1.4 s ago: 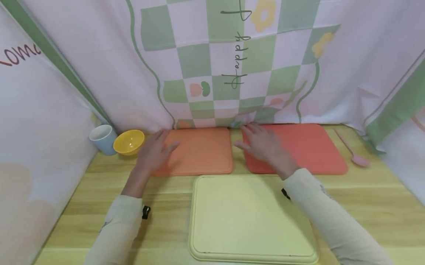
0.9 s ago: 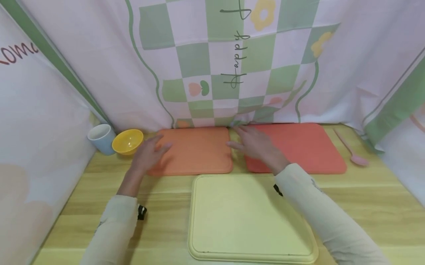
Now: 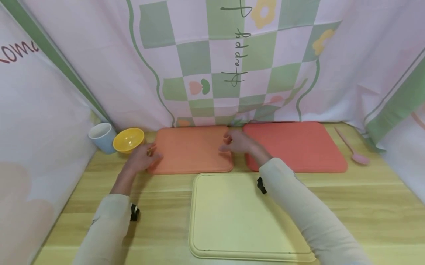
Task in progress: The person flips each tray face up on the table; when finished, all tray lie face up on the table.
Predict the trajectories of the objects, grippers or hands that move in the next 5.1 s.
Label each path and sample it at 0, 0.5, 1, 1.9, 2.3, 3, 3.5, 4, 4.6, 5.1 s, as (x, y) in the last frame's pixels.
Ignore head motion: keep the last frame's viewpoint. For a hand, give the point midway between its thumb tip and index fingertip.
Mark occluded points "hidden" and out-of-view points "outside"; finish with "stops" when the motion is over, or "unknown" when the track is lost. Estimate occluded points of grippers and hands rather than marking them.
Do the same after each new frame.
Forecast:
orange tray: (193, 149) (193, 149) (193, 149) (192, 149) (191, 149) (191, 148) (192, 146) (191, 141) (190, 133) (186, 125)
left hand: (167, 148) (162, 151) (165, 151) (166, 150) (164, 150) (160, 150) (160, 148) (159, 145) (155, 139) (146, 131)
right hand: (230, 142) (226, 144) (227, 143) (235, 143) (237, 140) (237, 139) (239, 136) (240, 130) (239, 124) (238, 119)

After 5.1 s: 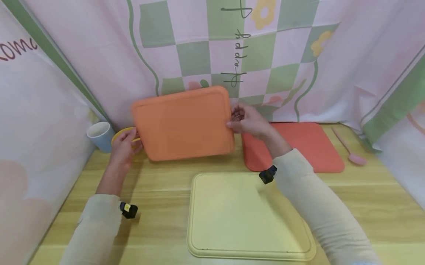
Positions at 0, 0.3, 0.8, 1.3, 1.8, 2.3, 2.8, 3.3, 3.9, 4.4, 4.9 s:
orange tray: (185, 125) (183, 126) (178, 130) (184, 137) (187, 134) (189, 137) (188, 142) (189, 143) (191, 146) stops
left hand: (145, 130) (141, 131) (141, 133) (151, 143) (154, 144) (155, 143) (156, 144) (155, 146) (158, 150) stops
right hand: (237, 120) (235, 122) (237, 127) (240, 126) (239, 117) (241, 120) (241, 131) (239, 133) (239, 137) (236, 140) (236, 140)

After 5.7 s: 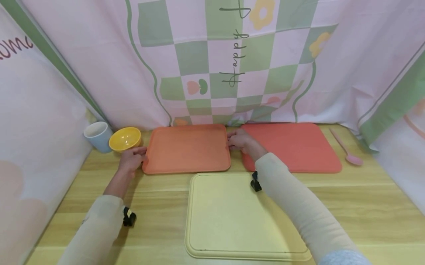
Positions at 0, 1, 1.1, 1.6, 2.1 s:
left hand: (156, 152) (176, 136) (181, 136) (196, 136) (206, 135)
right hand: (234, 138) (245, 134) (247, 133) (256, 131) (265, 131)

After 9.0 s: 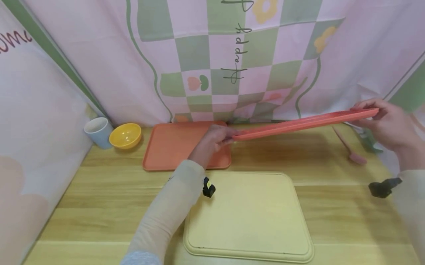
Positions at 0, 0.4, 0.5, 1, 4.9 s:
red tray: (303, 124) (301, 126) (301, 127) (297, 132) (283, 145)

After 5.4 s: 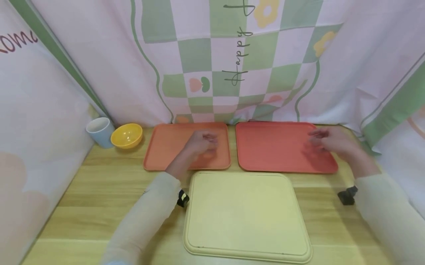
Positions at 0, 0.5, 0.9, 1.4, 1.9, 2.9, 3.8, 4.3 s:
pale yellow tray: (244, 213) (244, 213) (244, 213) (244, 213) (244, 213) (241, 212) (243, 197) (244, 175)
left hand: (226, 141) (209, 150) (197, 162) (197, 179) (198, 177) (197, 176) (199, 170) (195, 153)
right hand: (317, 138) (305, 149) (302, 159) (303, 178) (299, 181) (295, 181) (298, 166) (306, 146)

